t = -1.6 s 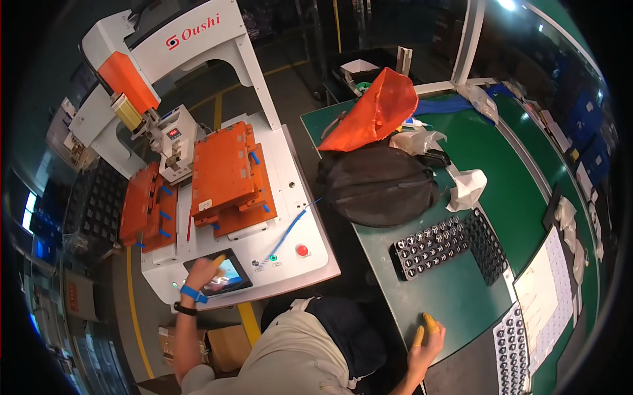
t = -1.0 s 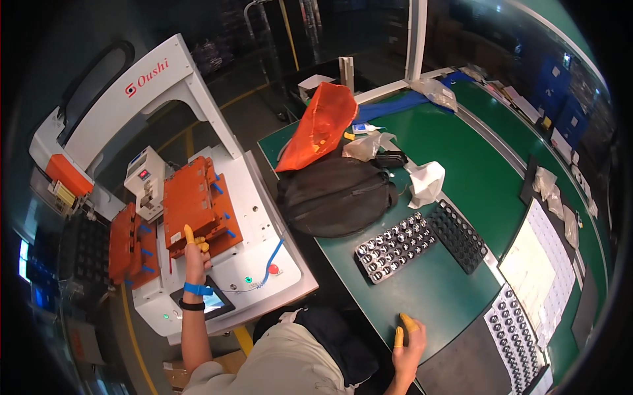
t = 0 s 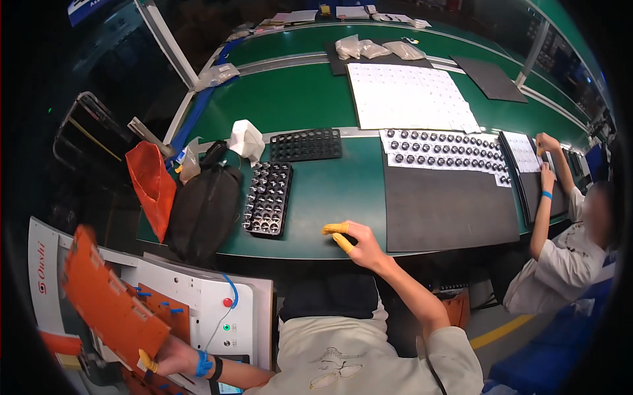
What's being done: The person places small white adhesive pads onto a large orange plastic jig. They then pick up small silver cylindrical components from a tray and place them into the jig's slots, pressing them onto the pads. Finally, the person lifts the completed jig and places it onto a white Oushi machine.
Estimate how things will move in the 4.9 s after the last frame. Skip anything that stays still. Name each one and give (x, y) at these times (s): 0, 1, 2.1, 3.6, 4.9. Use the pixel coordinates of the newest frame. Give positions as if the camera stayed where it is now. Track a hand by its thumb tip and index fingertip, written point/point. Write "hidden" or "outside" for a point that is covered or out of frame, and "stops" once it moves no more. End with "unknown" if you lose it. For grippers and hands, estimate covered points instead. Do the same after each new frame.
orange hinged jig: (111, 299) (344, 226) (347, 201) (344, 160) (343, 160)
white square plate with lens: hidden hidden hidden (369, 176) (495, 192)
white square plate with lens: hidden hidden hidden (374, 199) (457, 204)
left hand: (134, 356)/(124, 341) (316, 278)/(320, 253) (328, 252)/(312, 238) (328, 253)/(309, 236) (325, 255)/(303, 236)
right hand: (334, 237)/(328, 228) (372, 239)/(361, 231) (355, 243)/(352, 219) (380, 173)/(388, 173) (499, 195)/(502, 188)

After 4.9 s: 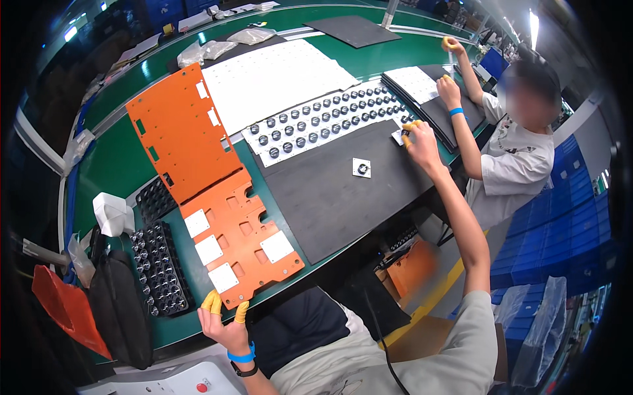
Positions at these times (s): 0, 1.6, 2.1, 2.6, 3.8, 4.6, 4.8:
white square plate with lens: (400, 136) (390, 122) stops
white square plate with lens: (362, 168) (388, 127) stops
white square plate with lens: (277, 247) (277, 247) (277, 247) (276, 247) (380, 133) (374, 130) (374, 130)
white square plate with lens: (224, 277) (224, 277) (224, 277) (224, 276) (321, 215) (314, 214) (301, 220)
left hand: (250, 301)/(217, 292) (253, 303)/(220, 296) (251, 302)/(220, 295) (219, 279)/(217, 289) (324, 226)/(315, 229) (297, 215)/(299, 211) (291, 221)/(310, 214)
right hand: (404, 137)/(405, 129) (394, 130)/(391, 121) (392, 125)/(388, 112) (279, 242)/(298, 239) (381, 134)/(387, 127) (322, 205)/(312, 198) (316, 227)/(307, 208)

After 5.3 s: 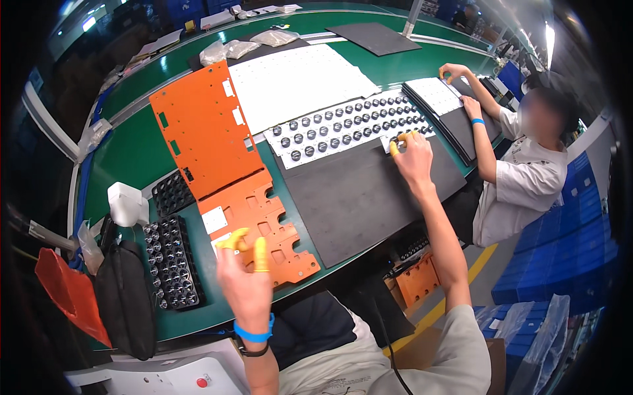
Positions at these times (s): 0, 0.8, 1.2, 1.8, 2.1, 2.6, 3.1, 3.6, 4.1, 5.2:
white square plate with lens: (222, 244) (222, 244) (222, 244) (227, 253) (279, 276) (292, 277) (293, 283) (285, 283) (298, 270) hidden
white square plate with lens: (215, 220) (215, 220) (215, 220) (217, 213) (288, 230) (379, 147) (382, 146) (377, 143) hidden hidden
left hand: (262, 244)/(248, 236) (211, 243)/(196, 238) (211, 220)/(201, 226) (209, 218)/(216, 224) (270, 249)/(294, 236) (272, 238)/(269, 220) (273, 242)/(266, 223) (270, 242)/(273, 223) (290, 231)/(305, 211) (299, 242)/(284, 227)
right hand: (392, 145)/(400, 142) (369, 153)/(373, 143) (367, 155)/(368, 148) (363, 161)/(360, 153) (299, 241)/(299, 218) (381, 150)/(382, 139) (384, 147)/(385, 138) (371, 154)/(374, 139) (310, 271)/(311, 247) (349, 122)/(355, 108)

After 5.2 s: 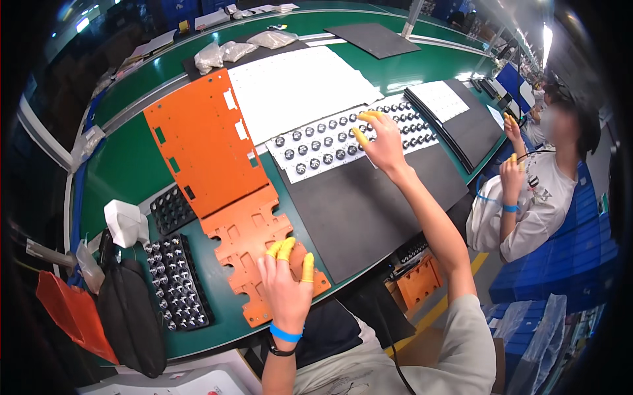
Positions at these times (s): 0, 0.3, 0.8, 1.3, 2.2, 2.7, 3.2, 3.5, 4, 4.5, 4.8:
left hand: (308, 259)/(293, 245) (313, 264)/(296, 247) (321, 269)/(305, 251) stops
right hand: (355, 131)/(361, 117) (307, 97)/(331, 80) unknown

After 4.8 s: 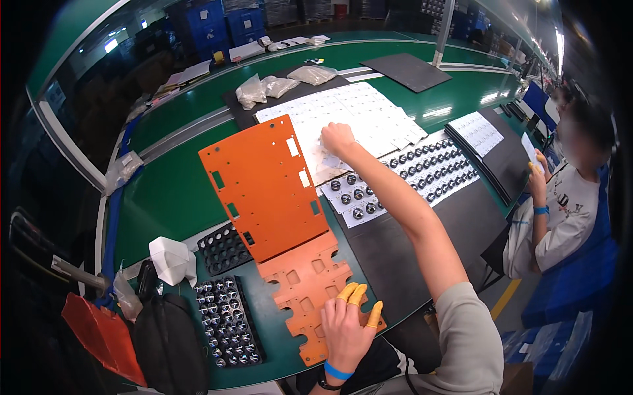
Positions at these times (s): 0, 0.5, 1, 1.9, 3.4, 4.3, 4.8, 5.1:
stack of small white plates: (325, 145) (324, 146) (322, 146) (326, 162) (335, 150) (333, 144) (343, 156) (341, 163)
right hand: (323, 139)/(328, 139) (321, 149)/(326, 142) (323, 140)/(321, 137) (329, 166)/(328, 158) (340, 145)/(338, 143) (337, 140)/(334, 137) (347, 153)/(346, 153) (349, 162)/(344, 160)

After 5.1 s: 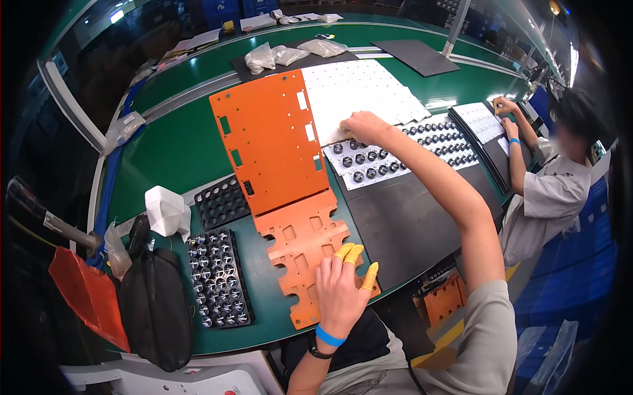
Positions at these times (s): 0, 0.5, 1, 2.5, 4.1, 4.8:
stack of small white plates: (344, 131) (346, 126) (346, 116) (366, 108) (376, 95) (321, 279)
left hand: (373, 268)/(358, 251) (373, 268)/(358, 251) (374, 268)/(358, 251) (374, 269)/(359, 252) (375, 269)/(360, 251) (300, 268)/(344, 239)
right hand: (353, 131)/(347, 129) (353, 125)/(348, 121) (352, 118)/(347, 110) (367, 112)/(364, 103) (372, 92)/(379, 85) (341, 284)/(322, 268)

